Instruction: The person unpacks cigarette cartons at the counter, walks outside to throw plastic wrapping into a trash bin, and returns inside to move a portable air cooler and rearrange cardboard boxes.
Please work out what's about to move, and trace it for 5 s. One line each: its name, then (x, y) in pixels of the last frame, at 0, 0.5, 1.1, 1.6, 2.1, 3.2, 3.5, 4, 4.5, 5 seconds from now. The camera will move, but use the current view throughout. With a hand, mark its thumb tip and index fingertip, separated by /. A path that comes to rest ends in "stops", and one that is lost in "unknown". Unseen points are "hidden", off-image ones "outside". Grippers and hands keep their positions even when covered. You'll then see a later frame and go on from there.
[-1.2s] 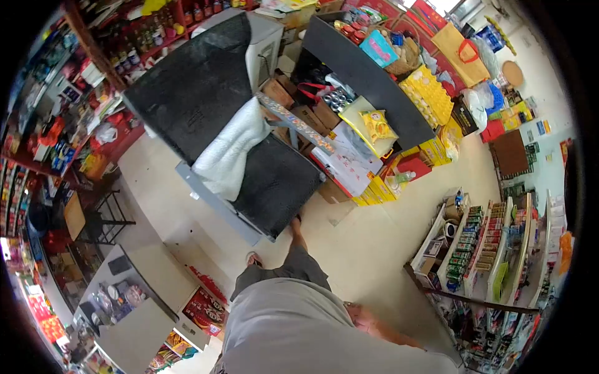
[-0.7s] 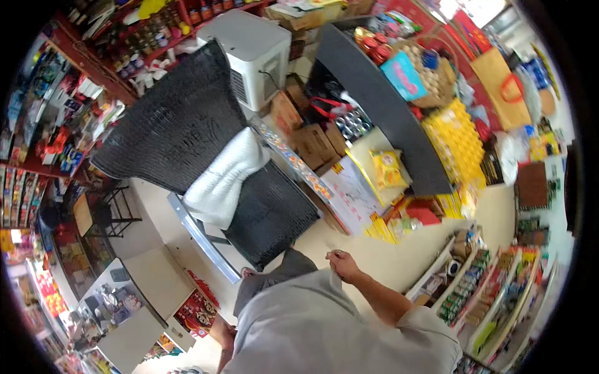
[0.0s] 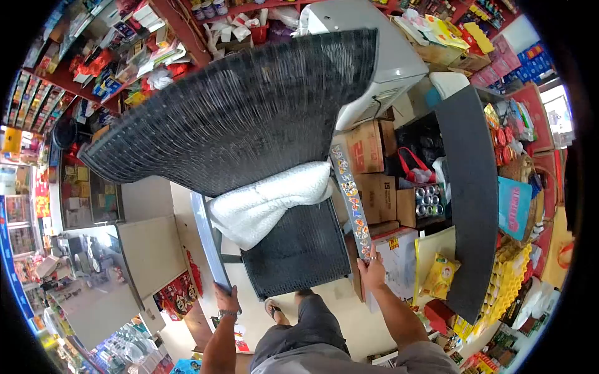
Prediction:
black woven folding chair with white cushion: (267, 182) (225, 131) (210, 97) (209, 95) (235, 148) stops
grey and white portable air cooler: (384, 61) (384, 61) (384, 61) (384, 61) (386, 29) (391, 36) (408, 42) (438, 51) (454, 62) (445, 71)
left hand: (234, 287)/(211, 280) (186, 223)/(168, 212) (154, 169)/(140, 157) (201, 137)/(186, 130) (318, 13)/(305, 5) (371, 12)/(368, 6) (391, 15)/(385, 9) (427, 23)/(418, 17) (448, 34)/(437, 27) (449, 35)/(443, 29)
right hand: (358, 261)/(374, 242) (312, 196)/(329, 177) (259, 153)/(278, 138) (320, 150)/(334, 148) (397, 70)/(399, 84) (414, 76)/(414, 85) (434, 77)/(434, 88) (451, 68)/(458, 70) (470, 78)/(474, 81) (382, 85)/(380, 91)

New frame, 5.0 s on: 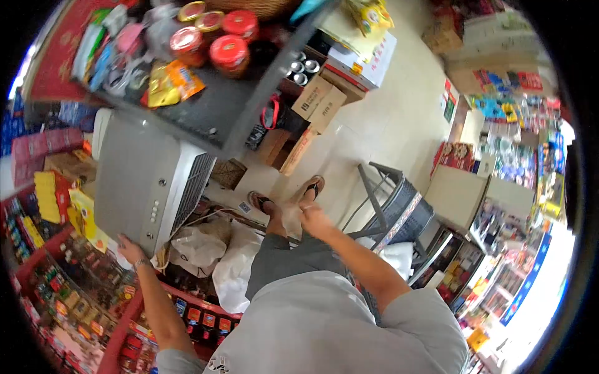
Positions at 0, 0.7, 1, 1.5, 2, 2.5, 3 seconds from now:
grey and white portable air cooler: (145, 182) (211, 179) stops
cardboard box with red print: (286, 150) (283, 150) (287, 157) (296, 145) (317, 133) stops
cardboard box with black lettering: (319, 103) (319, 103) (319, 103) (319, 103) (319, 103) (325, 112) (343, 125)
left hand: (120, 234)/(119, 242) (276, 191)/(261, 185) (271, 161)/(267, 166) (281, 137)/(274, 130) (308, 123)/(301, 116) (307, 124)/(302, 105) (322, 118)/(318, 112)
right hand: (298, 214)/(299, 208) (302, 138)/(313, 127) (310, 160)/(319, 155) (303, 164)/(312, 162) (333, 135)/(334, 136) (345, 113)/(349, 113) (346, 146)/(345, 148)

